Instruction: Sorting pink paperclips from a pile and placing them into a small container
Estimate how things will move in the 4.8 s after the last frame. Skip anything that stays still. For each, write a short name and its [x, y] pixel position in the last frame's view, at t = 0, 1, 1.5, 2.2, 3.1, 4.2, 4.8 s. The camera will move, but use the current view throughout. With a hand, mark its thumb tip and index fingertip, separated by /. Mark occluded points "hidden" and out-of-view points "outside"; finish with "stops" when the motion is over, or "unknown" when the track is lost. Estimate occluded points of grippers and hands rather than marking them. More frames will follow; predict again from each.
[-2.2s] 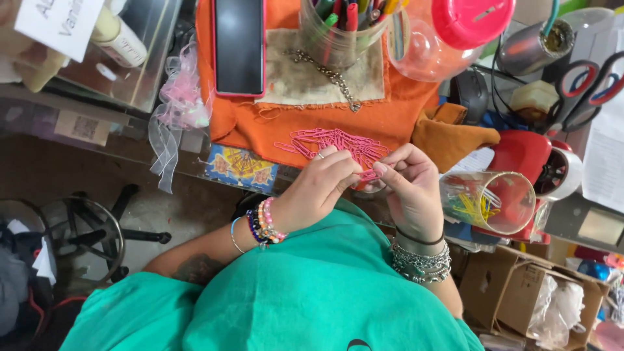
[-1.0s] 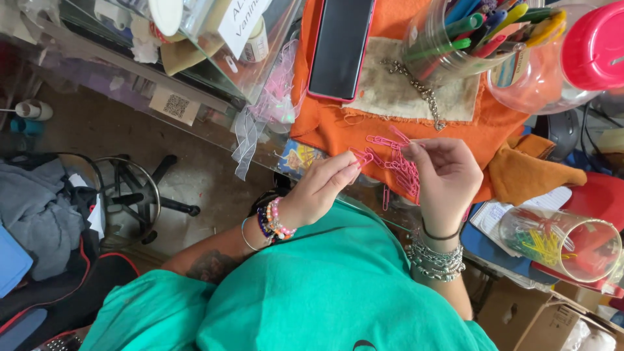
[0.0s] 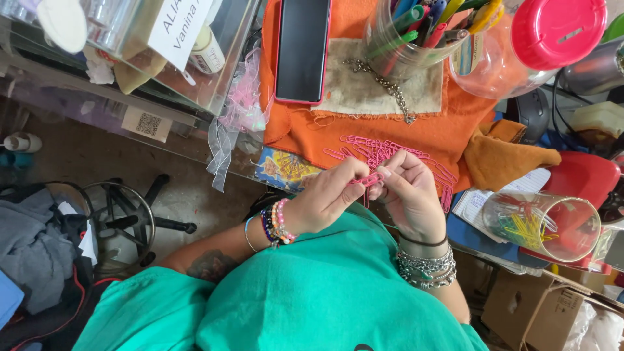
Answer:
bunch of pink paperclips: [365, 181] [323, 154] [370, 183] [392, 190] [355, 176] [369, 159] [419, 202]
left hand: [361, 185]/[368, 189] [323, 157]/[333, 164] [359, 178]/[363, 180] [385, 182]/[387, 178] [348, 176]/[353, 179] [364, 173]/[362, 167] [418, 206]/[426, 199]
right hand: [381, 171]/[386, 176] [372, 139]/[378, 137] [392, 172]/[396, 178] [411, 184]/[410, 187] [353, 165]/[361, 172] [383, 157]/[388, 144] [417, 195]/[416, 186]

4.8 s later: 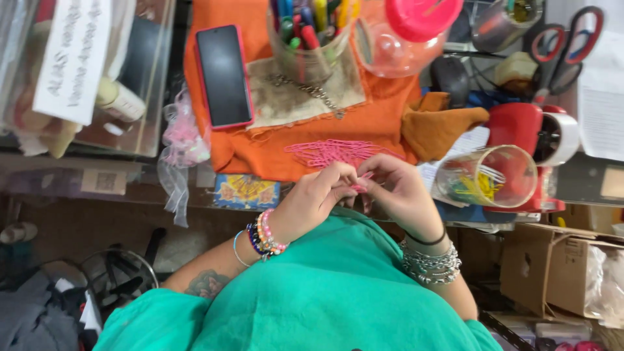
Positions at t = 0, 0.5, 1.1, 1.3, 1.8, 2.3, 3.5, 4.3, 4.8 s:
bunch of pink paperclips: [358, 186] [363, 164] [272, 146] [255, 150] [267, 151] [313, 182] [334, 183] [343, 185] [285, 202]
pink paperclip: [366, 204] [366, 204] [366, 204] [366, 204] [332, 199] [338, 185] hidden hidden hidden
left hand: [355, 190]/[358, 182] [378, 181]/[375, 184] [270, 150]/[267, 147] [263, 157]/[265, 158] [266, 151]/[274, 124] [306, 184]/[308, 179] [336, 198]/[340, 199] [354, 184]/[350, 177] [272, 202]/[270, 202]
right hand: [356, 181]/[355, 173] [374, 171]/[370, 163] [361, 173]/[359, 167] [355, 195]/[367, 191] [328, 201]/[335, 200] [333, 174]/[346, 160] [335, 182]/[333, 171] [391, 172]/[391, 161] [365, 176]/[371, 169]

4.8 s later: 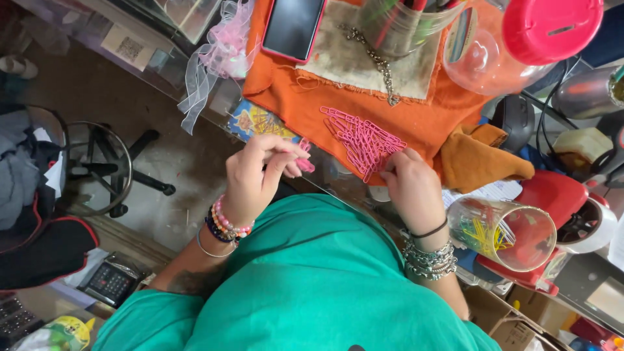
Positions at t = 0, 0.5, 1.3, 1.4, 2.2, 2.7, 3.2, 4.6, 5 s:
bunch of pink paperclips: [304, 158] [348, 158] [347, 177] [346, 178] [365, 165] [327, 117] [350, 104] [327, 162] [331, 168]
pink paperclip: hidden [413, 165] [366, 180] hidden hidden hidden hidden hidden hidden
left hand: [293, 151]/[290, 150] [351, 154]/[357, 154] [357, 177]/[369, 173] [356, 176]/[365, 176] [363, 165]/[360, 166] [331, 109]/[326, 102] [343, 106]/[368, 83] [334, 149]/[341, 152] [337, 145]/[336, 148]
right hand: [382, 175]/[391, 172] [421, 165]/[432, 157] [381, 175]/[386, 170] [374, 177]/[381, 172] [388, 167]/[403, 159] [360, 173]/[377, 175] [391, 177]/[402, 171] [345, 154]/[339, 170] [341, 154]/[336, 166]

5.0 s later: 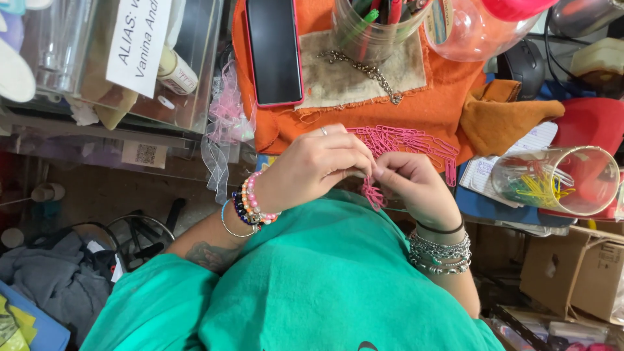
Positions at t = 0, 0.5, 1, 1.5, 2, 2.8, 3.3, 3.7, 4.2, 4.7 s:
bunch of pink paperclips: [371, 191] [359, 179] [363, 181] [382, 172] [364, 172] [356, 179] [350, 181] [327, 169] [315, 163] [340, 162]
left hand: [372, 172]/[372, 175] [371, 166]/[369, 173] [371, 165]/[376, 167] [382, 167]/[384, 167] [363, 162]/[367, 166] [358, 177]/[364, 150] [352, 174]/[359, 186] [324, 160]/[334, 173] [315, 152]/[322, 165] [340, 154]/[347, 167]
right hand: [372, 171]/[372, 184] [373, 170]/[371, 184] [379, 170]/[371, 182] [389, 169]/[382, 185] [369, 171]/[370, 188] [357, 172]/[361, 170] [357, 169]/[358, 168] [343, 142]/[345, 136] [344, 138]/[354, 138] [377, 156]/[380, 136]

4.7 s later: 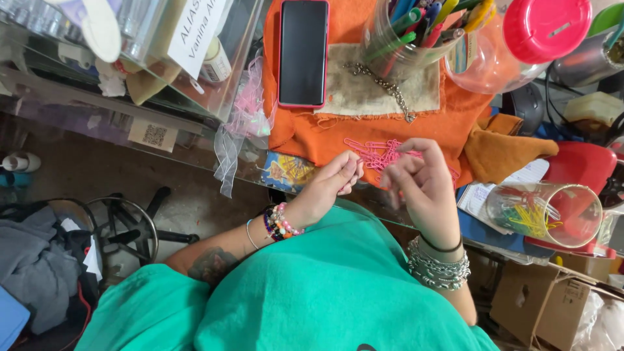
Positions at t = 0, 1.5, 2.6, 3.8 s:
bunch of pink paperclips: [354, 168] [304, 167] [348, 178] [326, 180]
left hand: [354, 161]/[360, 174] [301, 150]/[312, 163] [346, 163]/[354, 177] [339, 177]/[337, 183]
right hand: [392, 166]/[398, 148] [368, 129]/[372, 128] [410, 165]/[393, 169] [333, 178]/[335, 175]

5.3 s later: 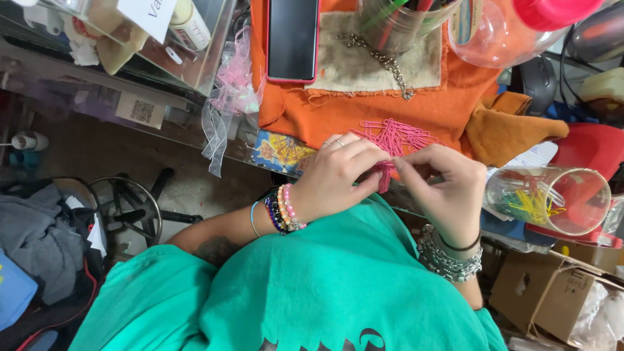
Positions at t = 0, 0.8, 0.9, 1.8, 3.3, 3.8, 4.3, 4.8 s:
bunch of pink paperclips: [384, 173] [372, 165] [368, 167] [320, 150] [336, 172] [345, 164] [369, 151] [386, 138]
small cluster of pink paperclips: [444, 177] [444, 177] [444, 177] [444, 177] [444, 177] [447, 170] [445, 171] [430, 147]
left hand: [380, 175]/[390, 159] [356, 166]/[362, 159] [354, 174]/[364, 146] [324, 158]/[323, 171] [351, 180]/[352, 165] [352, 158]/[359, 157] [387, 152]/[382, 153] [396, 128]/[399, 126]
right hand: [395, 159]/[400, 167] [404, 156]/[402, 168] [399, 161]/[399, 170] [360, 134]/[365, 131] [348, 173]/[348, 178] [436, 177]/[455, 174] [459, 161]/[462, 161] [444, 134]/[442, 135]

